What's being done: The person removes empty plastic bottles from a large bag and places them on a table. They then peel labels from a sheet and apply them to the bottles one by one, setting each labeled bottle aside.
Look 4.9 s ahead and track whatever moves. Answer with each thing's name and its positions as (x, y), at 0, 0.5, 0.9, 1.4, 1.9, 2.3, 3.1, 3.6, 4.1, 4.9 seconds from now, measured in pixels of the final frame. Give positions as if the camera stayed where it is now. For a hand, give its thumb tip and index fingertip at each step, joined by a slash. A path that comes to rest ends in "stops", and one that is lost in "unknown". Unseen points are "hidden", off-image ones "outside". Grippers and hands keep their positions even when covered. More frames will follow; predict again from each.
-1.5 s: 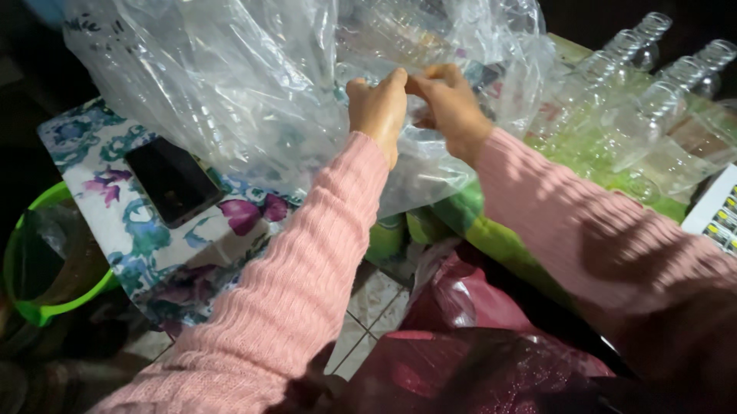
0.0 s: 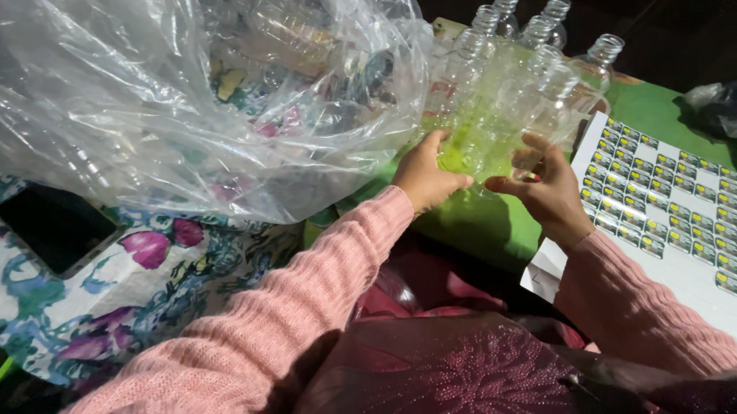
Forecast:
clear plastic bottle: (524, 138) (542, 151) (562, 131) (556, 122) (572, 103) stops
clear plastic bottle: hidden hidden hidden hidden hidden (275, 88) (299, 81) (514, 113) (559, 145) (552, 143)
left hand: (468, 181)/(445, 132) (461, 174)/(429, 130) (469, 176)/(439, 130) (472, 177)/(443, 132) (369, 107)/(360, 83) (271, 118)/(235, 88) (286, 73)/(260, 62) (503, 122)/(478, 83) (540, 198)/(518, 143) (531, 201)/(511, 152)
right hand: (491, 185)/(525, 138) (508, 195)/(538, 152) (523, 169)/(564, 139) (518, 163)/(564, 139) (423, 131)/(429, 114) (295, 116)/(287, 107) (297, 97)/(300, 66) (546, 39)/(560, 46) (597, 103)/(615, 97) (567, 159)/(580, 124)

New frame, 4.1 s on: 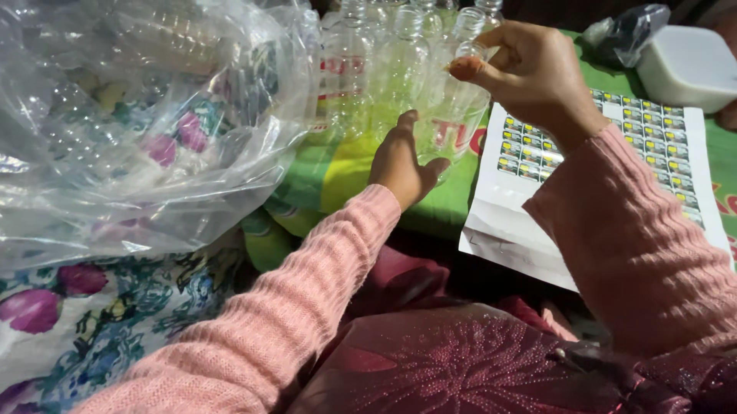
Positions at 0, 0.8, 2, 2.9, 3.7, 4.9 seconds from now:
clear plastic bottle: (444, 109) (445, 108) (443, 87) (441, 86) (515, 79) (508, 102)
left hand: (443, 163)/(412, 113) (437, 168)/(409, 124) (413, 161)/(405, 140) (450, 145)/(406, 107) (525, 129)/(480, 88) (534, 125)/(490, 115)
right hand: (462, 62)/(480, 54) (461, 121)/(466, 85) (441, 146)/(453, 121) (576, 178)/(584, 174) (556, 175)/(569, 167) (579, 166)/(579, 163)

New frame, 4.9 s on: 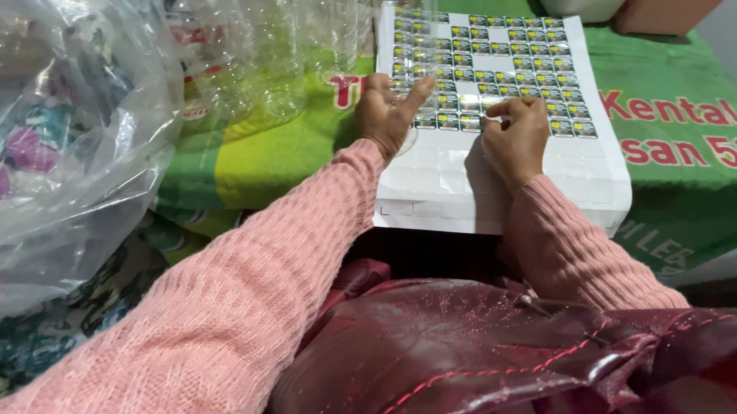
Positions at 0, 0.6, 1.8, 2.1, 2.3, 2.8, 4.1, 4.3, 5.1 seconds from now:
small black and yellow label: (470, 122) (470, 122) (470, 122) (470, 122) (470, 122) (470, 122) (465, 125) (466, 124) (481, 112)
right hand: (490, 119)/(490, 116) (475, 125)/(480, 125) (474, 124)/(477, 123) (473, 122)/(481, 118) (472, 122)/(480, 118) (474, 120)/(480, 122) (476, 120)/(486, 114) (471, 121)/(479, 116) (502, 102)/(496, 110)

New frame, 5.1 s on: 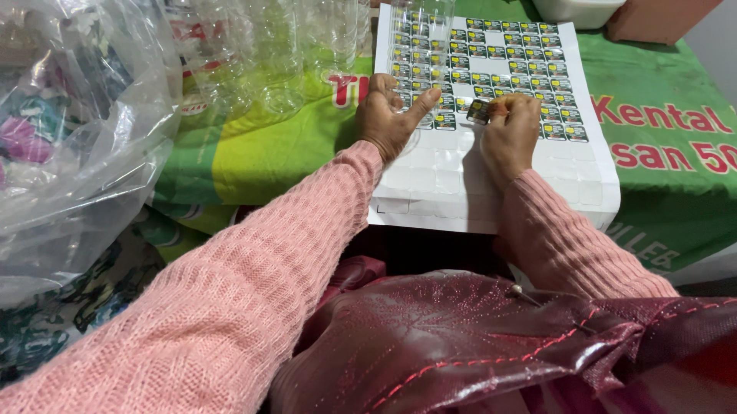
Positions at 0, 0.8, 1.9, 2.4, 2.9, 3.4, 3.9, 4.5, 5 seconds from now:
clear plastic bottle: (412, 71) (431, 94) (450, 98) (420, 110) (437, 143) (443, 142) (440, 152) (446, 170) (442, 161)
small black and yellow label: (479, 110) (488, 107) (464, 115) (505, 89) (487, 98) (500, 91) (509, 94) (485, 107) (476, 123)
left hand: (440, 95)/(399, 87) (393, 108)/(432, 101) (407, 111)/(448, 110) (411, 114)/(420, 110) (444, 128)/(442, 134) (434, 122)/(447, 127) (447, 124)/(442, 127) (463, 135)/(435, 138) (441, 109)/(434, 118)
right hand: (499, 103)/(494, 111) (507, 115)/(501, 101) (486, 117)/(479, 121) (517, 93)/(516, 96) (512, 98)/(504, 101) (523, 101)/(518, 106) (530, 100)/(522, 105) (510, 113)/(499, 114) (503, 121)/(489, 125)

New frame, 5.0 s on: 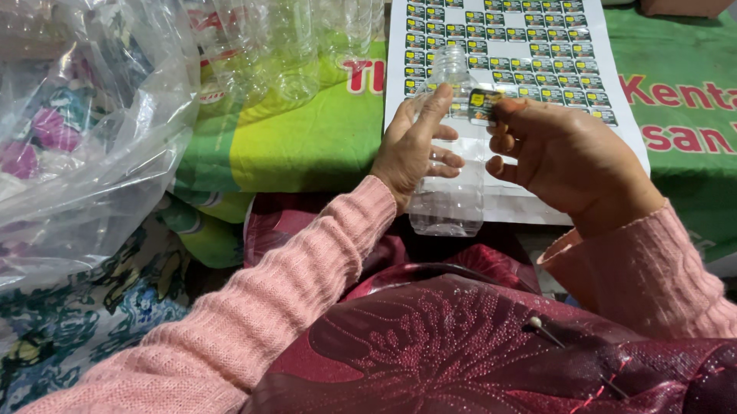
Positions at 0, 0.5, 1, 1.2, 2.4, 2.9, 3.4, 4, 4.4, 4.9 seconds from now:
small black and yellow label: (485, 106) (465, 113) (464, 115) (463, 115) (462, 113) (462, 116) (464, 117) (465, 119) (463, 118) (449, 108)
left hand: (447, 91)/(439, 101) (436, 87)/(435, 92) (434, 89)/(430, 89) (435, 89)/(430, 88) (432, 88)/(430, 85) (432, 89)/(427, 84) (436, 90)/(422, 81) (439, 93)/(420, 80) (435, 91)/(420, 80) (418, 83)/(425, 100)
right hand: (514, 104)/(499, 109) (493, 110)/(479, 113) (492, 114)/(479, 113) (491, 112)/(476, 113) (488, 111)/(476, 112) (486, 114)/(474, 113) (479, 113)/(476, 119) (475, 113)/(476, 125) (474, 111)/(474, 125) (492, 117)/(463, 99)

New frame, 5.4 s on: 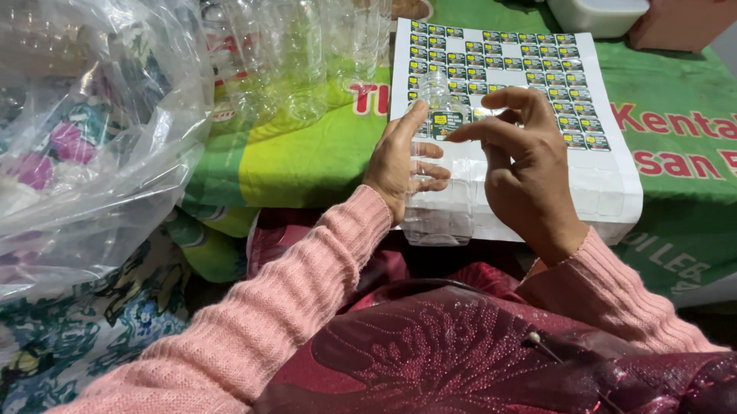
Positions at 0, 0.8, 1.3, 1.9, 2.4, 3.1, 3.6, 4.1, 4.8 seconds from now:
clear plastic bottle: (438, 161) (562, 74) (643, 42) (666, 37) (657, 41) outside outside outside outside
small black and yellow label: (447, 125) (583, 80) (681, 21) (695, 26) (684, 26) (606, 6) outside outside outside
white sheet of labels: (507, 128) (507, 128) (499, 115) (520, 106) (530, 98) (548, 97) (524, 137) (529, 106) (527, 108)
left hand: (420, 101)/(425, 115) (473, 111)/(456, 82) (460, 139)/(446, 99) (487, 126)/(470, 95) (565, 124)/(556, 89) (489, 197)/(509, 144) (465, 135)/(458, 93) (468, 115)/(451, 83) (493, 98)/(464, 66)
right hand: (495, 141)/(461, 134) (515, 112)/(561, 76) (620, 51)/(694, 7) (633, 51)/(721, 9) (614, 56)/(709, 25) (538, 45)/(603, 8) (463, 30)/outside (455, 7)/outside (444, 7)/outside

